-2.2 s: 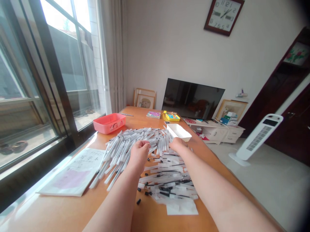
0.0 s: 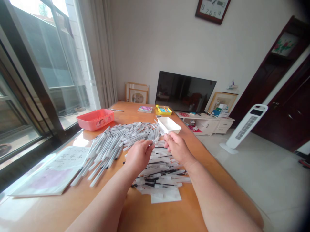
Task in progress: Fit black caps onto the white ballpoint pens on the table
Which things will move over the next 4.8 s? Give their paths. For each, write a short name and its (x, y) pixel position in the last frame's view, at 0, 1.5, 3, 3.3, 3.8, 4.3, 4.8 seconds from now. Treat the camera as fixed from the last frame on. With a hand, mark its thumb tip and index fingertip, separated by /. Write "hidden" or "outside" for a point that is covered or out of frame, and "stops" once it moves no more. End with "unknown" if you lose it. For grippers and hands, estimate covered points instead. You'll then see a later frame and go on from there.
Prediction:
translucent white ballpoint pen: (160, 140) (156, 144) (155, 146) (158, 149) (164, 146) (176, 141) (176, 141)
left hand: (155, 146)/(154, 149) (147, 136)/(149, 138) (146, 136)/(147, 141) (145, 135)/(145, 140) (141, 133)/(142, 138) (148, 148)/(144, 152) (148, 149)/(147, 146)
right hand: (166, 135)/(167, 143) (156, 143)/(159, 147) (155, 148)/(159, 149) (158, 152)/(160, 151) (165, 147)/(166, 150) (176, 147)/(180, 150) (179, 144)/(178, 146)

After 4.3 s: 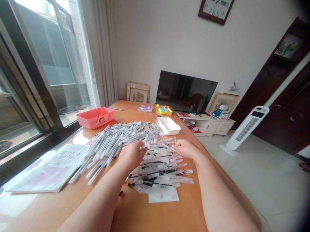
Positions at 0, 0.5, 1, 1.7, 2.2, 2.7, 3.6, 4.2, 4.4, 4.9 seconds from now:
left hand: (147, 148)/(143, 152) (147, 148)/(147, 145) (150, 151)/(147, 148) (151, 150)/(148, 150) (151, 150)/(147, 151) (153, 151)/(151, 147) (153, 148)/(148, 151) (156, 151)/(151, 152) (157, 152)/(154, 154) (160, 146)/(156, 147)

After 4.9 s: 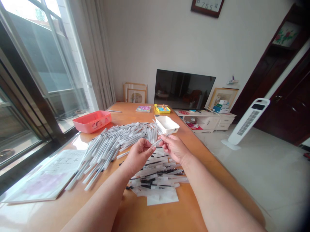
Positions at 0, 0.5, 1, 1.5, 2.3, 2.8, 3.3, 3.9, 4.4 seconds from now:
translucent white ballpoint pen: (158, 142) (159, 140) (159, 140) (160, 140) (160, 140) (160, 140) (171, 135) (152, 146) (152, 146)
left hand: (156, 147)/(152, 148) (155, 146)/(152, 151) (156, 147)/(152, 150) (156, 144)/(156, 155) (156, 148)/(151, 153) (155, 144)/(155, 155) (153, 147)/(150, 145) (148, 139)/(150, 136) (143, 139)/(144, 138)
right hand: (161, 135)/(160, 139) (161, 133)/(160, 138) (162, 132)/(161, 137) (163, 132)/(162, 138) (162, 132)/(162, 138) (165, 130)/(164, 136) (169, 130)/(168, 136) (151, 149)/(153, 155) (153, 147)/(151, 154)

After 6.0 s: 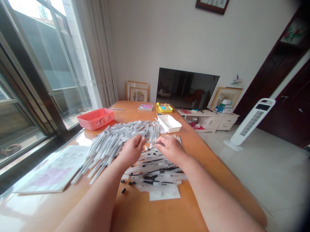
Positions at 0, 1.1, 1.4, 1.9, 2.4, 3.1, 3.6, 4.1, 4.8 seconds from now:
translucent white ballpoint pen: (155, 143) (156, 143) (156, 143) (159, 136) (176, 136) (179, 139) (182, 141) (185, 138) hidden
left hand: (146, 139)/(143, 147) (142, 138)/(140, 147) (153, 145)/(151, 146) (153, 143)/(152, 147) (151, 148)/(150, 148) (160, 157)/(160, 157) (160, 157)/(159, 157) (157, 153)/(156, 153) (156, 151)/(155, 152)
right hand: (157, 146)/(157, 146) (159, 147)/(159, 145) (158, 147)/(157, 143) (159, 136)/(159, 141) (174, 134)/(175, 137) (171, 140)/(173, 142) (162, 147)/(162, 149) (188, 141)/(189, 141) (184, 140)/(183, 141)

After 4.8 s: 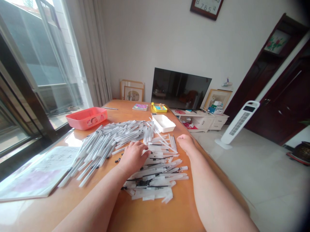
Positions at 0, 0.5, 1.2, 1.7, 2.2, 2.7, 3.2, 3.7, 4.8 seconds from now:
white ballpoint pen with black tip: hidden hidden hidden hidden (158, 136) (152, 138) (153, 137) (153, 135) (152, 137)
left hand: (150, 151)/(149, 152) (149, 151)/(148, 151) (129, 143)/(131, 143) (122, 150)/(124, 150) (136, 145)/(138, 146) (141, 143)/(140, 143) (142, 142)/(141, 144) (142, 136)/(139, 141) (142, 136)/(141, 149)
right hand: (177, 140)/(177, 141) (177, 144)/(179, 145) (178, 140)/(179, 142) (173, 137)/(174, 140) (157, 136)/(156, 143) (161, 132)/(161, 141) (162, 129)/(162, 137) (165, 126)/(161, 136) (159, 130)/(155, 135)

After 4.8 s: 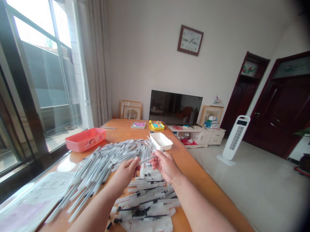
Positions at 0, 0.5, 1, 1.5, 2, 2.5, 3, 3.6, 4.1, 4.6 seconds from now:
white ballpoint pen with black tip: (150, 158) (150, 158) (153, 158) (154, 157) (153, 157) (157, 151) (157, 153) (164, 150) (154, 154) (141, 164)
left hand: (140, 157)/(139, 171) (142, 163)/(142, 167) (144, 161)/(141, 175) (145, 165)/(140, 173) (142, 160)/(140, 173) (148, 162)/(148, 170) (149, 165)/(144, 175) (146, 167)/(144, 173) (142, 162)/(141, 160) (135, 156)/(137, 154)
right hand: (156, 151)/(153, 156) (158, 149)/(156, 154) (158, 149)/(156, 155) (160, 149)/(157, 154) (160, 148)/(157, 154) (155, 151)/(153, 154) (155, 151)/(153, 155) (163, 147)/(163, 150) (152, 156)/(149, 157) (144, 167)/(146, 177)

